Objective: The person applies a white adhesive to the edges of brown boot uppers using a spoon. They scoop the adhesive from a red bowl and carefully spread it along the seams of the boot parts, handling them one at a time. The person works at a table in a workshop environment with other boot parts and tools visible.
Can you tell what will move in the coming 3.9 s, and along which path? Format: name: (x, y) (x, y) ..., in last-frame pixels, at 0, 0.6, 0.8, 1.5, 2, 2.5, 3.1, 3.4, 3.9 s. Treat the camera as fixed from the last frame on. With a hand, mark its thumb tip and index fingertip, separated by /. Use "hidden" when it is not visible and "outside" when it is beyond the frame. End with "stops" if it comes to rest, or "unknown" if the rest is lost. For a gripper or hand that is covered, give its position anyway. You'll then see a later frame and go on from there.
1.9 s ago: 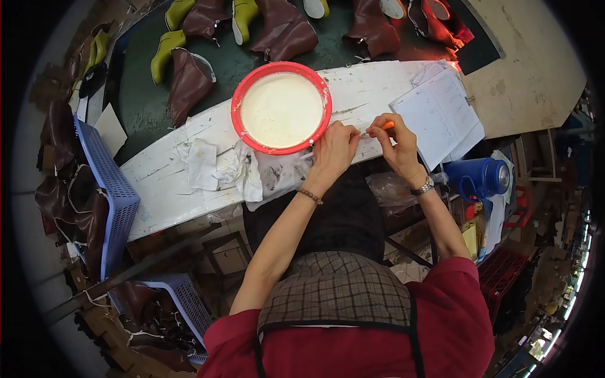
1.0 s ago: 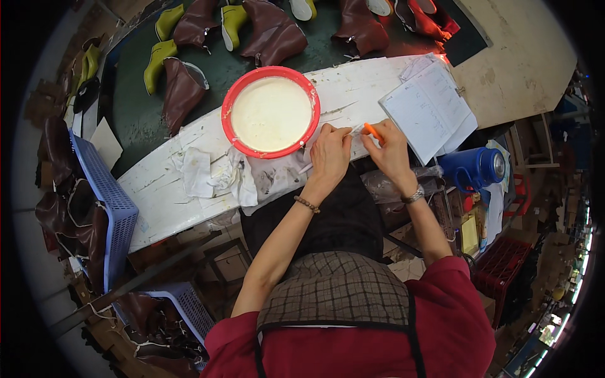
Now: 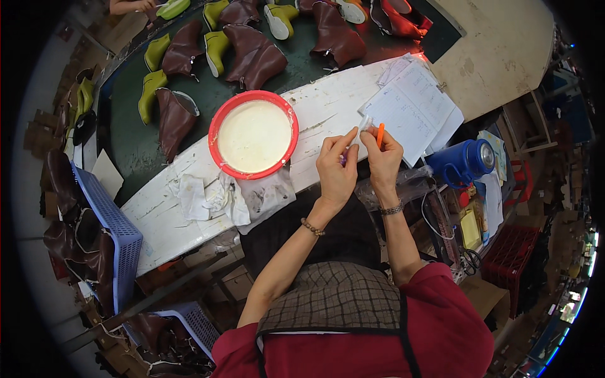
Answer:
white and purple toothbrush: (350, 148) (331, 154) (332, 154) (337, 151) (335, 158) stops
orange-handled awl: (380, 137) (374, 149) (363, 152) (348, 160) (368, 152) (349, 162) (402, 126) (370, 152) (357, 158)
left hand: (356, 147)/(356, 129) (335, 142)/(333, 139) (335, 144)/(333, 140) (336, 144)/(335, 136) (337, 153)/(338, 146) (334, 150)/(338, 144) (339, 158)/(339, 149) (337, 153)/(339, 147) (337, 152)/(339, 146)
right hand: (365, 131)/(365, 132) (360, 143)/(363, 142) (350, 146)/(357, 146) (345, 148)/(345, 147) (355, 147)/(362, 150) (344, 152)/(345, 152) (387, 120)/(392, 124) (360, 147)/(366, 150) (353, 154)/(353, 153)

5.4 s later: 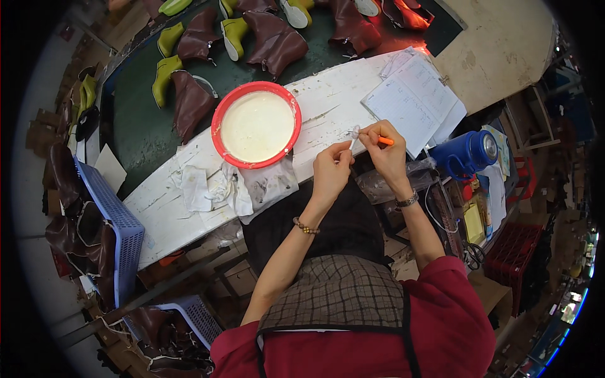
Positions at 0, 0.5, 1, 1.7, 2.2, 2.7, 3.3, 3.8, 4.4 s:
white and purple toothbrush: (344, 158) (333, 156) (327, 162) (327, 159) (325, 159) (327, 159) (325, 155) (322, 158) (328, 144)
orange-handled awl: (380, 139) (385, 143) (375, 135) (372, 122) (373, 122) (361, 109) (370, 107) (359, 117) (367, 113)
left hand: (348, 153)/(349, 143) (339, 153)/(336, 143) (334, 154)/(335, 143) (333, 152)/(336, 141) (333, 151)/(335, 141) (333, 151)/(336, 140) (330, 149)/(332, 138) (331, 149)/(332, 138) (333, 144)/(330, 130)
right hand: (366, 137)/(374, 141) (371, 138)/(379, 143) (361, 135)/(370, 137) (359, 129)/(370, 128) (361, 126)/(370, 126) (351, 124)/(361, 116) (358, 121)/(367, 115) (348, 129)/(358, 124) (357, 118)/(363, 111)

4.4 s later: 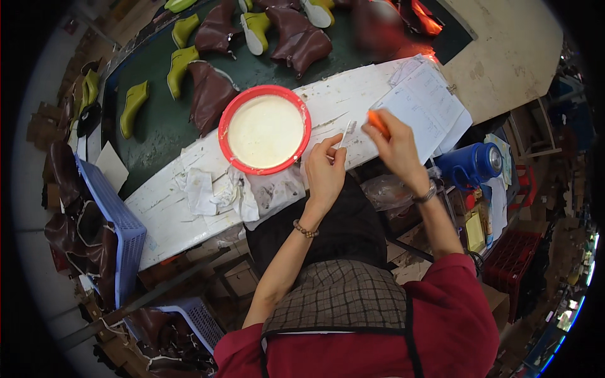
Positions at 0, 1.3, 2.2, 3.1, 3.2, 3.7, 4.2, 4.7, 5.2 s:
white and purple toothbrush: (336, 151) (304, 149) (399, 174) (350, 141) (339, 138) (320, 142) (302, 147) (235, 168) (258, 151)
orange-handled awl: (376, 122) (437, 120) (482, 216) hidden hidden hidden hidden hidden hidden
left hand: (341, 151)/(338, 137) (323, 153)/(309, 127) (408, 169)/(403, 142) (353, 146)/(345, 127) (331, 140)/(324, 120) (278, 105)/(244, 63) (261, 117)/(230, 74) (197, 154)/(179, 146) (141, 210)/(150, 209)
right hand: (366, 127)/(373, 120) (420, 124)/(425, 126) (482, 204)/(480, 203) (364, 160)/(342, 148) (355, 157)/(328, 150) (333, 154)/(305, 158) (314, 169)/(302, 160) (257, 184)/(256, 170) (278, 159)/(257, 179)

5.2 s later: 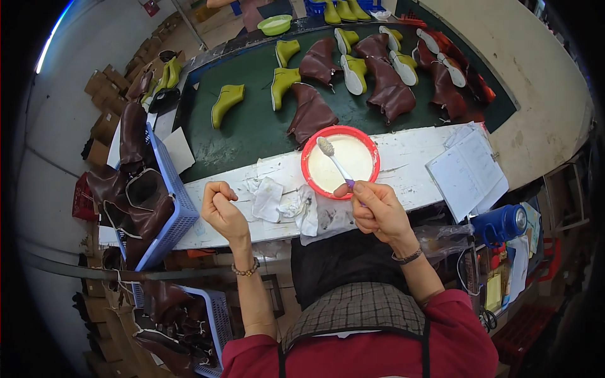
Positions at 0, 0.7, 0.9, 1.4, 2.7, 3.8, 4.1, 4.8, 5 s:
white and purple toothbrush: (344, 175) (387, 178) (393, 177) (415, 166) (390, 196) stops
orange-handled awl: hidden hidden hidden hidden (487, 233) (438, 184) (446, 184) (448, 180) (444, 186)
left hand: (221, 192)/(230, 194) (372, 163)/(351, 130) (382, 158)/(364, 133) (369, 142)/(372, 132) (412, 192)/(409, 188) (414, 196)/(412, 193) stops
right hand: (358, 184)/(337, 196) (389, 196)/(386, 181) (393, 195)/(395, 179) (415, 183)/(419, 170) (481, 231)/(491, 226) (433, 187)/(436, 184) (440, 185)/(444, 182) (439, 184)/(444, 181) (437, 188)/(442, 184)

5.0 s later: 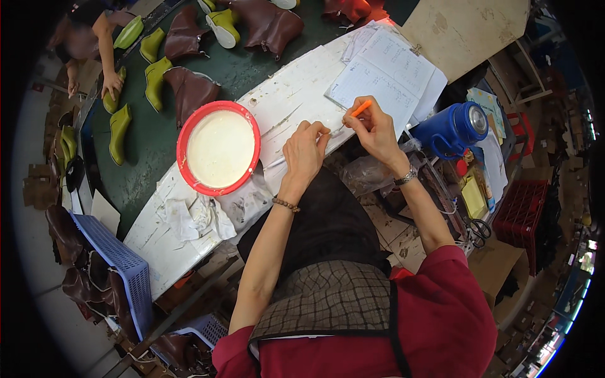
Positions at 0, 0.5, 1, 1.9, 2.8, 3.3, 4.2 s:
white and purple toothbrush: (302, 149) (304, 150) (305, 149) (313, 151) (316, 160) (308, 168) (308, 170)
orange-handled awl: (357, 112) (347, 103) (351, 116) (347, 160) (350, 161) (356, 164) (345, 172)
left hand: (328, 135)/(325, 133) (328, 136)/(325, 133) (328, 135)/(325, 133) (328, 132)/(324, 133) (323, 144)/(321, 141) (318, 151)/(315, 147) (319, 152)/(315, 148)
right hand: (349, 118)/(354, 110) (342, 111)/(349, 105) (345, 121)/(348, 112) (339, 150)/(336, 143) (340, 154)/(341, 152) (346, 155)/(347, 155) (338, 163)/(340, 165)

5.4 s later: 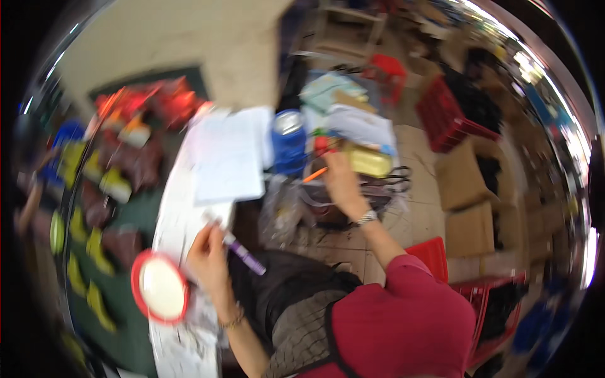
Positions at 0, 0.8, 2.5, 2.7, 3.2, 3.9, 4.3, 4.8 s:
white and purple toothbrush: (234, 246) (295, 225) (225, 219) (224, 219) (225, 218) (223, 218) (219, 228) (216, 233)
left hand: (218, 227)/(219, 221) (292, 200)/(299, 202) (226, 205)/(235, 216) (225, 208)/(233, 218) (224, 208)/(232, 218) (223, 208)/(231, 219) (220, 208)/(227, 219) (215, 211)/(221, 221)
right hand: (330, 168)/(329, 156) (330, 175)/(326, 176) (366, 171)/(367, 172) (366, 173)/(366, 173) (365, 173)/(366, 172) (368, 172)/(368, 168) (384, 211)/(385, 205) (381, 230)/(381, 224)

